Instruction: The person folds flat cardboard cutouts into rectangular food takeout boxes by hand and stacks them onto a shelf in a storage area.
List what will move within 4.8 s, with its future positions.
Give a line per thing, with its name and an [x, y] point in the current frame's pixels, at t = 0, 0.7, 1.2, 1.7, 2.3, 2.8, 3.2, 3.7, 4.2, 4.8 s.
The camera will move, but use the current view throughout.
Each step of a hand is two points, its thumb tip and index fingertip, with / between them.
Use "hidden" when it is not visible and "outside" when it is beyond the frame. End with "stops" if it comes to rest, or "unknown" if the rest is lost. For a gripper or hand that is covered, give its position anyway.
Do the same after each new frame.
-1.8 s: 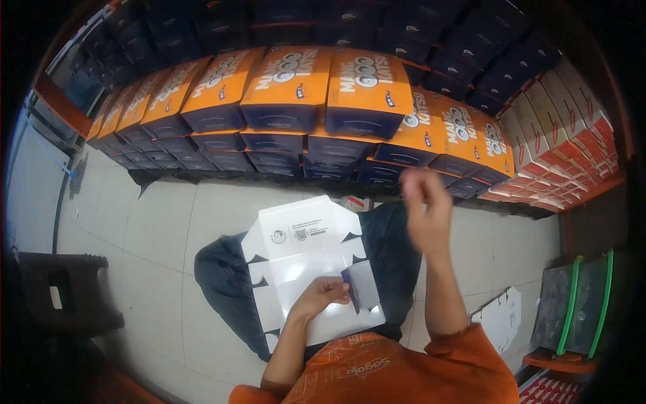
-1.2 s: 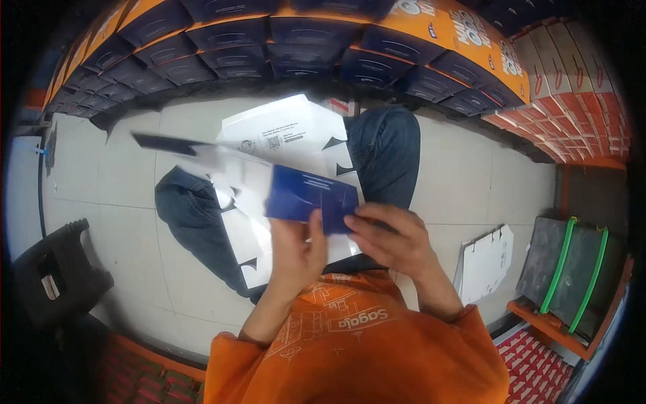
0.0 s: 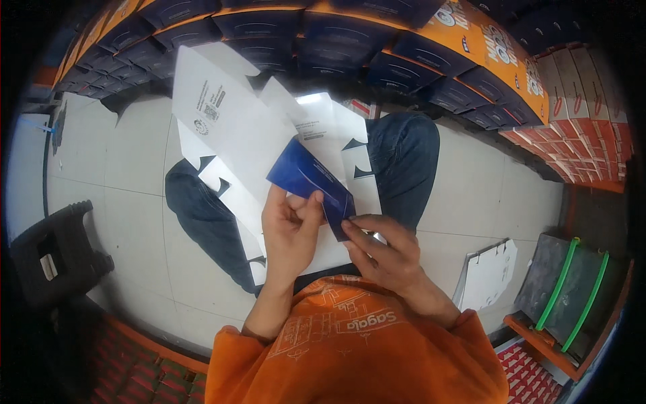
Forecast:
orange and navy cardboard takeout box: [264, 154] [307, 209] [301, 187] [309, 205] [306, 239] [298, 207] [303, 218] [311, 231] [485, 93] [475, 22]
orange and navy cardboard takeout box: [333, 151] [333, 151] [333, 151] [333, 151] [333, 151] [333, 151] [333, 151] [333, 151] [333, 151] [309, 188]
left hand: [320, 196]/[307, 170] [273, 247]/[272, 259] [302, 283]/[299, 249] [323, 256]/[322, 249] [284, 215]/[282, 188] [320, 216]/[305, 187] [222, 252]/[215, 202] [301, 265]/[285, 172] [386, 189]/[354, 144] [339, 208]/[342, 210]
right hand: [352, 238]/[347, 224] [312, 245]/[302, 198] [364, 251]/[365, 141] [348, 261]/[335, 242] [336, 271]/[333, 229] [351, 230]/[325, 199] [385, 180]/[378, 156] [325, 251]/[327, 195] [499, 154]/[501, 124] [496, 95]/[497, 92]

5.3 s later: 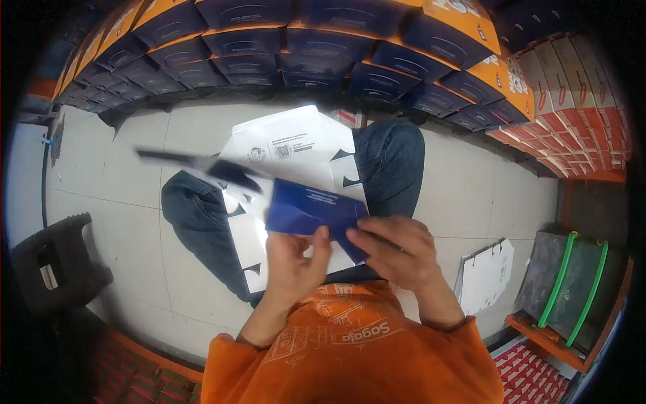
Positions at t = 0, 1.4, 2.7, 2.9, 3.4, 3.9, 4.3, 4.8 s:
orange and navy cardboard takeout box: [273, 197] [259, 232] [245, 202] [267, 236] [274, 189] [248, 220] [298, 232] [549, 121]
left hand: [320, 228]/[304, 206] [267, 258]/[267, 259] [236, 223]/[244, 197] [271, 213]/[272, 194] [301, 197]/[289, 168] [233, 261]/[244, 195] [297, 276]/[285, 175] [380, 206]/[352, 162]
right hand: [363, 252]/[356, 235] [311, 269]/[290, 223] [308, 278]/[300, 239] [314, 255]/[317, 218] [335, 204]/[313, 169] [322, 209]/[319, 203] [322, 263]/[320, 212] [558, 185]/[550, 155]

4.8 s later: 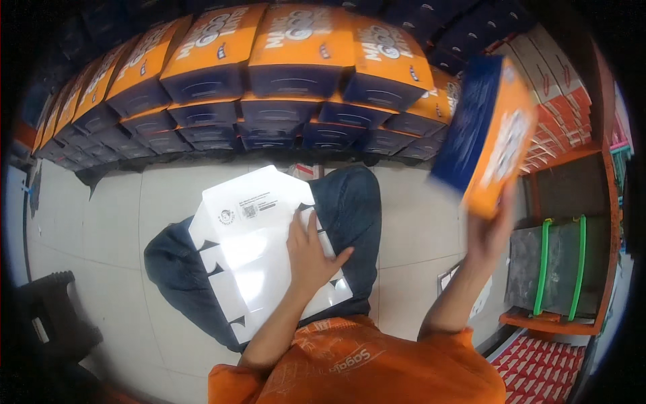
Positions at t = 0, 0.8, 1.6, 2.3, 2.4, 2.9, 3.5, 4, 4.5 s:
orange and navy cardboard takeout box: [487, 136] [442, 91] stops
orange and navy cardboard takeout box: [268, 252] [258, 240] [236, 208] [279, 254] [282, 235] [267, 263] [272, 277] [286, 276] [272, 259]
left hand: [345, 248]/[312, 212] [299, 281]/[300, 264] [319, 267]/[288, 240] [259, 316]/[256, 306] [228, 327]/[224, 311] [279, 300]/[280, 298] [244, 267]/[247, 247] [248, 247]/[253, 235] [252, 248]/[255, 231]
right hand: [508, 190]/[496, 165] [328, 285]/[329, 269] [323, 270]/[335, 255] [313, 294]/[283, 246] [338, 257]/[321, 199] [295, 294]/[296, 279] [297, 302]/[286, 263] [311, 298]/[286, 261] [293, 265]/[286, 248]

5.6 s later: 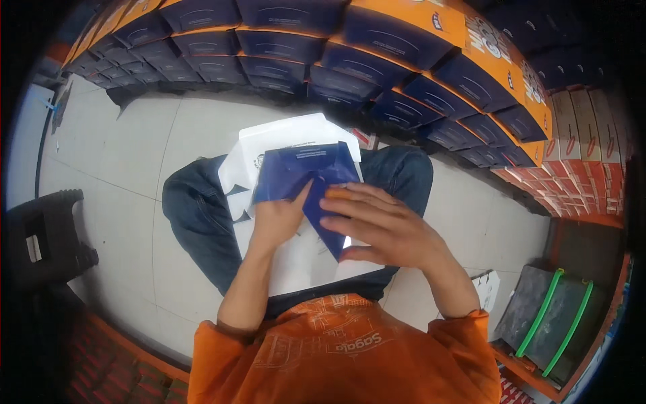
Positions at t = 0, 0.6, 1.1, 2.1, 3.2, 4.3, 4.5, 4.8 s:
orange and navy cardboard takeout box: [308, 192] [265, 215] [315, 247] [569, 130] [523, 112] stops
orange and navy cardboard takeout box: [288, 151] [288, 151] [288, 151] [302, 205] [301, 194] [298, 223] [299, 227] [297, 231]
left hand: [309, 195]/[307, 176] [236, 261]/[251, 201] [309, 276]/[284, 171] [348, 217]/[323, 188] [302, 229]/[310, 214] [259, 235]/[253, 261] [247, 222]/[248, 246] [265, 245]/[259, 256]
right hand: [343, 263]/[326, 226] [353, 198]/[344, 188] [335, 258]/[333, 205] [572, 135]/[575, 143] [372, 242]/[390, 209] [329, 241]/[328, 224] [312, 255]/[325, 232] [313, 277]/[306, 244]

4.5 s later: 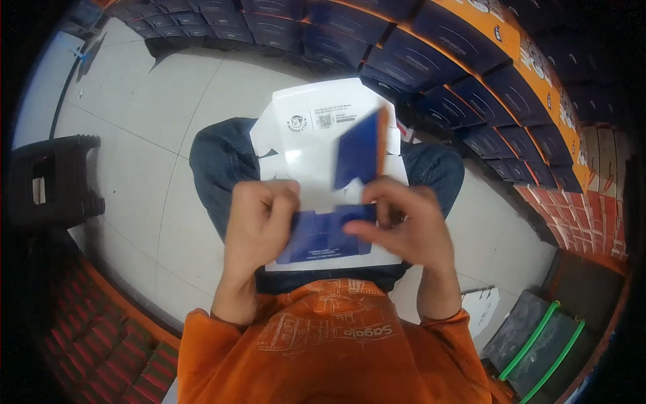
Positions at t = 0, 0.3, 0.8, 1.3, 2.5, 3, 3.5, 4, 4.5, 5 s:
orange and navy cardboard takeout box: [341, 197] [340, 201] [345, 190] [339, 206] [336, 211] [336, 200] [336, 228] [271, 188] hidden hidden
orange and navy cardboard takeout box: [311, 162] [311, 162] [311, 162] [311, 162] [311, 162] [311, 162] [311, 162] [311, 162] [311, 162] [331, 188]
left hand: [291, 181]/[284, 207] [305, 209]/[295, 219] [362, 246]/[366, 227] [338, 251]/[338, 246] [340, 177]/[342, 163] [213, 241]/[254, 209] [326, 256]/[324, 160] [219, 154]/[265, 135] [307, 195]/[321, 189] [398, 189]/[385, 158]
right hand: [352, 227]/[369, 206] [346, 250]/[350, 214] [377, 232]/[393, 179] [362, 265]/[355, 249] [386, 182]/[395, 155] [391, 200]/[402, 153] [368, 255]/[355, 196] [268, 277]/[266, 212] unknown

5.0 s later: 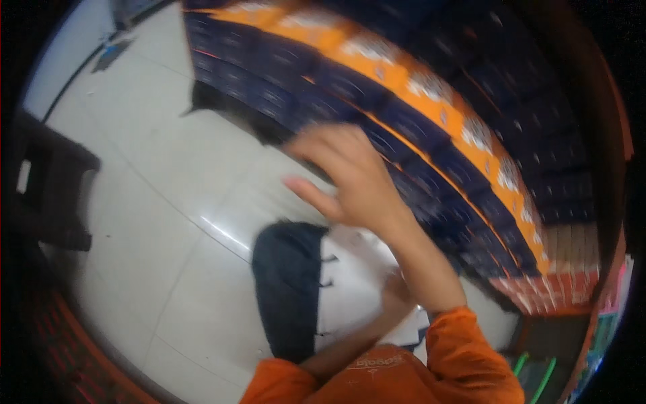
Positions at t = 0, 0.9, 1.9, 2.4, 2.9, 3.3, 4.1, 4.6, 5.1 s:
orange and navy cardboard takeout box: [363, 293] [402, 273] [402, 314] [389, 322] [405, 306] [402, 313] [414, 326] [401, 310] [407, 307]
left hand: [411, 295]/[406, 270] [418, 307]/[414, 294] [385, 349]/[385, 346] [381, 345]/[374, 348] [385, 360]/[377, 353] [393, 341]/[390, 335] [401, 292]/[398, 288] [405, 294]/[401, 280] [338, 309]/[340, 287]
right hand: [295, 180]/[301, 149] [419, 344]/[430, 333] [404, 357]/[412, 318] [394, 340]/[395, 320] [416, 334]/[426, 300] [438, 349]/[444, 333] [439, 344]/[447, 329] [440, 310]/[444, 295] [457, 301]/[453, 275]

